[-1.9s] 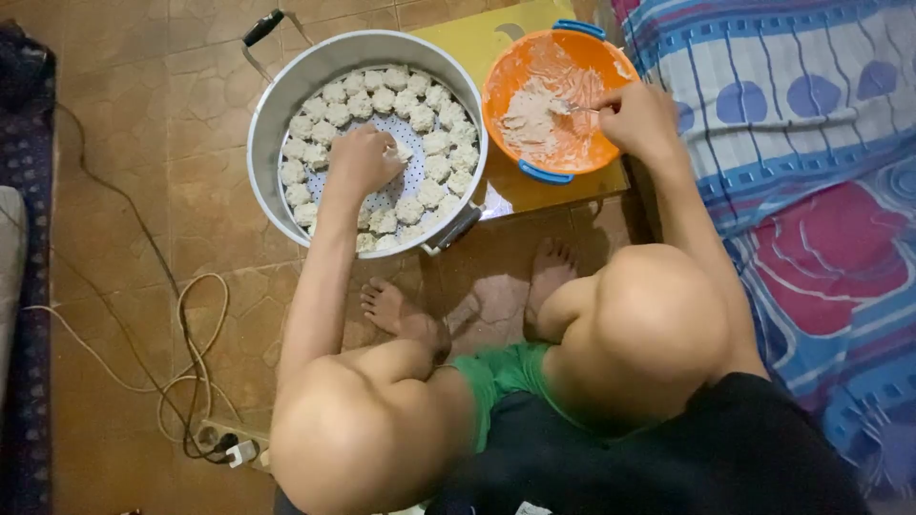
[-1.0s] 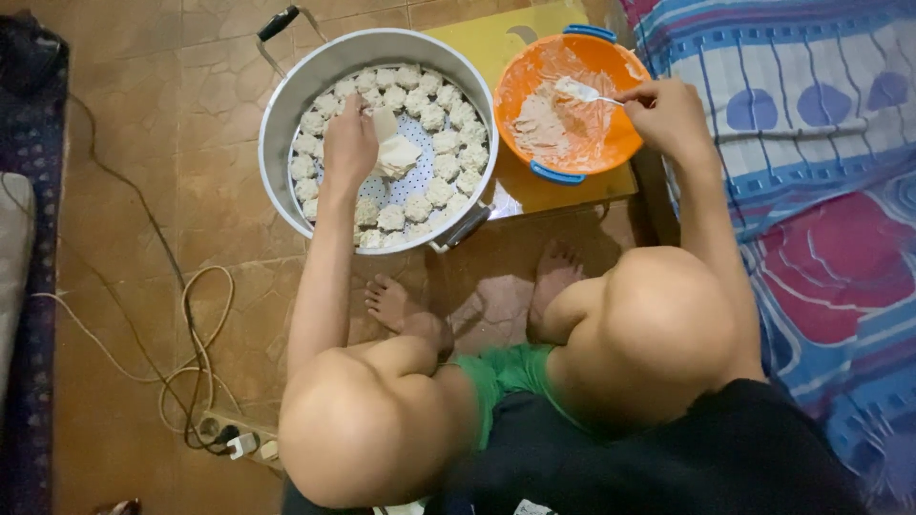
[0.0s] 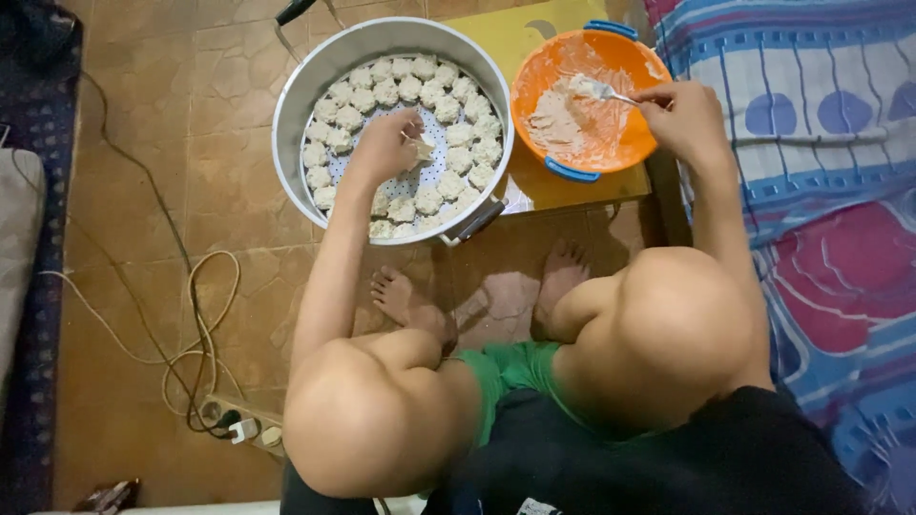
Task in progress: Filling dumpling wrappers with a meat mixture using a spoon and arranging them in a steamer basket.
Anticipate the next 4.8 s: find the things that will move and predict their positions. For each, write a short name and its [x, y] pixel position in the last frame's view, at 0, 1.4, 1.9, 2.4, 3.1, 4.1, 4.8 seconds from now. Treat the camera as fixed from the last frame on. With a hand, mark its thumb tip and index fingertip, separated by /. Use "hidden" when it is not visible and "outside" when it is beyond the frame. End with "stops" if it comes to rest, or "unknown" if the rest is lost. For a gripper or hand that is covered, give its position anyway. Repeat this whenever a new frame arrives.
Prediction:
metal fork: [613, 94] [613, 78] [475, 65] [443, 109] [450, 114] [476, 119] [473, 105]
square dumpling wrapper: [417, 145] [404, 113] [424, 98] [414, 91] [409, 94] [407, 94] [419, 93]
left hand: [401, 149]/[419, 132] [395, 121]/[404, 94] [402, 96]/[398, 88] [362, 88]/[386, 64] [391, 101]/[382, 65] [394, 108]/[377, 61] [404, 107]/[393, 59]
right hand: [647, 106]/[639, 96] [644, 96]/[641, 83] [522, 85]/[503, 77] [494, 135]/[461, 117] [499, 141]/[470, 122] [514, 135]/[488, 124] [527, 118]/[494, 109]

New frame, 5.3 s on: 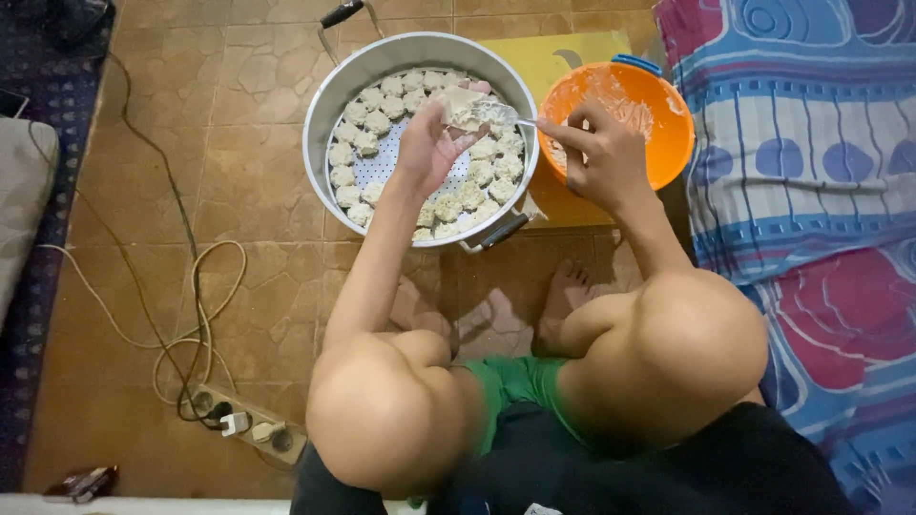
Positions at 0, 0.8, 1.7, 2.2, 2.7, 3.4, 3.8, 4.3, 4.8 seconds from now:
metal fork: [517, 120] [531, 101] [531, 98] [636, 120] [625, 127] [618, 114] [541, 95] [513, 120] [528, 121]
left hand: [441, 103]/[467, 81] [434, 108]/[444, 73] [436, 109]/[455, 80] [446, 115]/[457, 87] [450, 115]/[460, 85] [446, 111]/[459, 87] [445, 109]/[469, 88] [451, 103]/[469, 82] [448, 110]/[458, 83]
right hand: [571, 138]/[541, 126] [580, 126]/[559, 111] [573, 120]/[549, 106] [662, 125]/[671, 120] [644, 133]/[640, 131] [653, 122]/[650, 121] [584, 121]/[570, 108] [548, 147]/[532, 129] [562, 140]/[547, 128]

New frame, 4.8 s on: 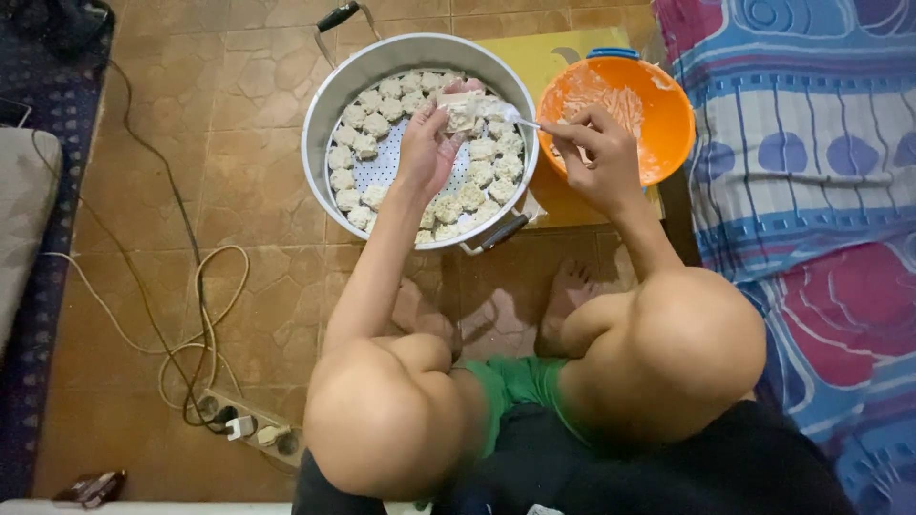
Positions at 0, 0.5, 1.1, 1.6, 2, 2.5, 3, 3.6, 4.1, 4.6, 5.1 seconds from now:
metal fork: [524, 122] [516, 118] [518, 125] [548, 94] [639, 123] [616, 124] [608, 119] [620, 124] [622, 121] [543, 104] [519, 119]
right hand: [558, 140]/[543, 128] [553, 138]/[535, 126] [552, 139]/[534, 128] [589, 119]/[572, 108] [666, 130]/[671, 126] [626, 131]/[626, 127] [626, 127]/[628, 122] [636, 129]/[640, 125] [643, 122]/[649, 120] [580, 120]/[569, 111] [554, 135]/[538, 125]

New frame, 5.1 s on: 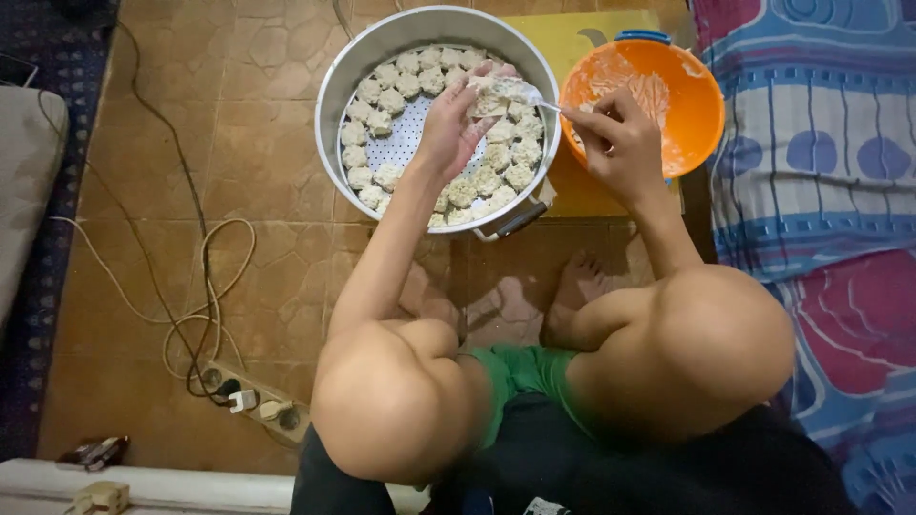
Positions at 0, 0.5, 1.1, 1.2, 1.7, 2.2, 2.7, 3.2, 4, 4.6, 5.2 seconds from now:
metal fork: [544, 104] [545, 105] [548, 104] [553, 91] [546, 97] [573, 81] [653, 114] [644, 117] [557, 97] [537, 116] [541, 103]
right hand: [580, 122]/[564, 111] [579, 124]/[560, 112] [585, 117]/[568, 109] [588, 114]/[571, 104] [586, 115]/[565, 106] [619, 109]/[600, 96] [682, 117]/[691, 115] [667, 120]/[664, 121] [593, 120]/[576, 105] [570, 136]/[555, 121] [579, 127]/[561, 111]

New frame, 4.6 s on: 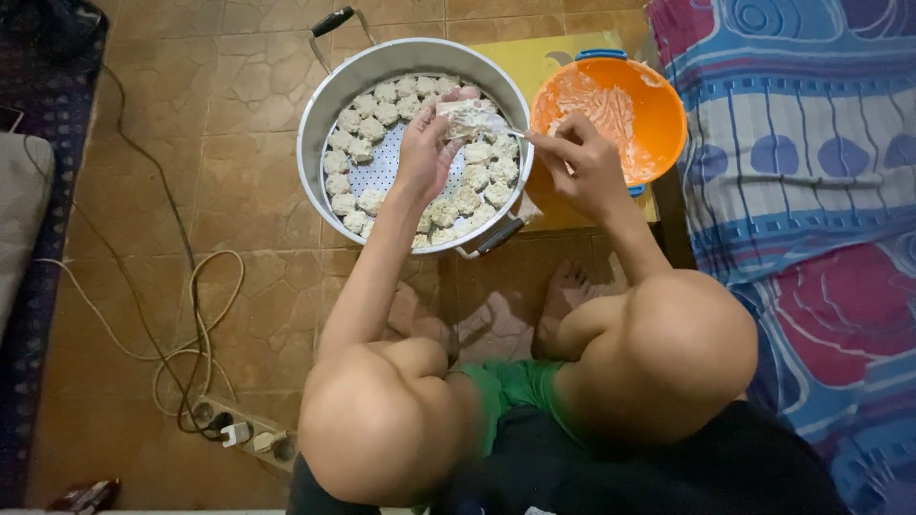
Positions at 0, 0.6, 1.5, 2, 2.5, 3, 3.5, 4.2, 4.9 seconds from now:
metal fork: [511, 133] [514, 121] [501, 133] [519, 116] [505, 137] [519, 120] [500, 132] [509, 124] [507, 119]
left hand: [448, 118]/[456, 93] [440, 112]/[452, 88] [440, 113]/[455, 89] [436, 118]/[448, 89] [429, 114]/[435, 78] [432, 111]/[438, 93] [438, 116]/[432, 88] [430, 129]/[440, 77] [433, 120]/[424, 79]
right hand: [544, 151]/[528, 137] [552, 142]/[533, 128] [542, 152]/[522, 139] [556, 136]/[536, 124] [545, 155]/[525, 143] [556, 139]/[538, 128] [540, 154]/[521, 137] [553, 141]/[530, 130] [550, 142]/[529, 127]

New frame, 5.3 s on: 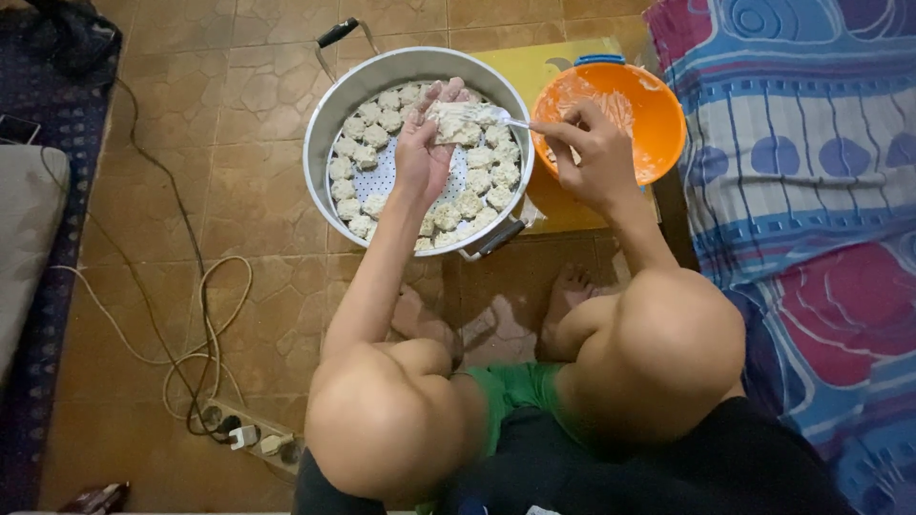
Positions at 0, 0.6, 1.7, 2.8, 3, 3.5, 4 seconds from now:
metal fork: [512, 122] [507, 123] [608, 124] [548, 101] [524, 124] [514, 135] [513, 133]
right hand: [553, 138]/[533, 127] [543, 139]/[524, 129] [624, 132]/[628, 129] [598, 130]/[585, 116] [559, 147]/[542, 130] [552, 159]/[534, 142] [551, 152]/[532, 141]

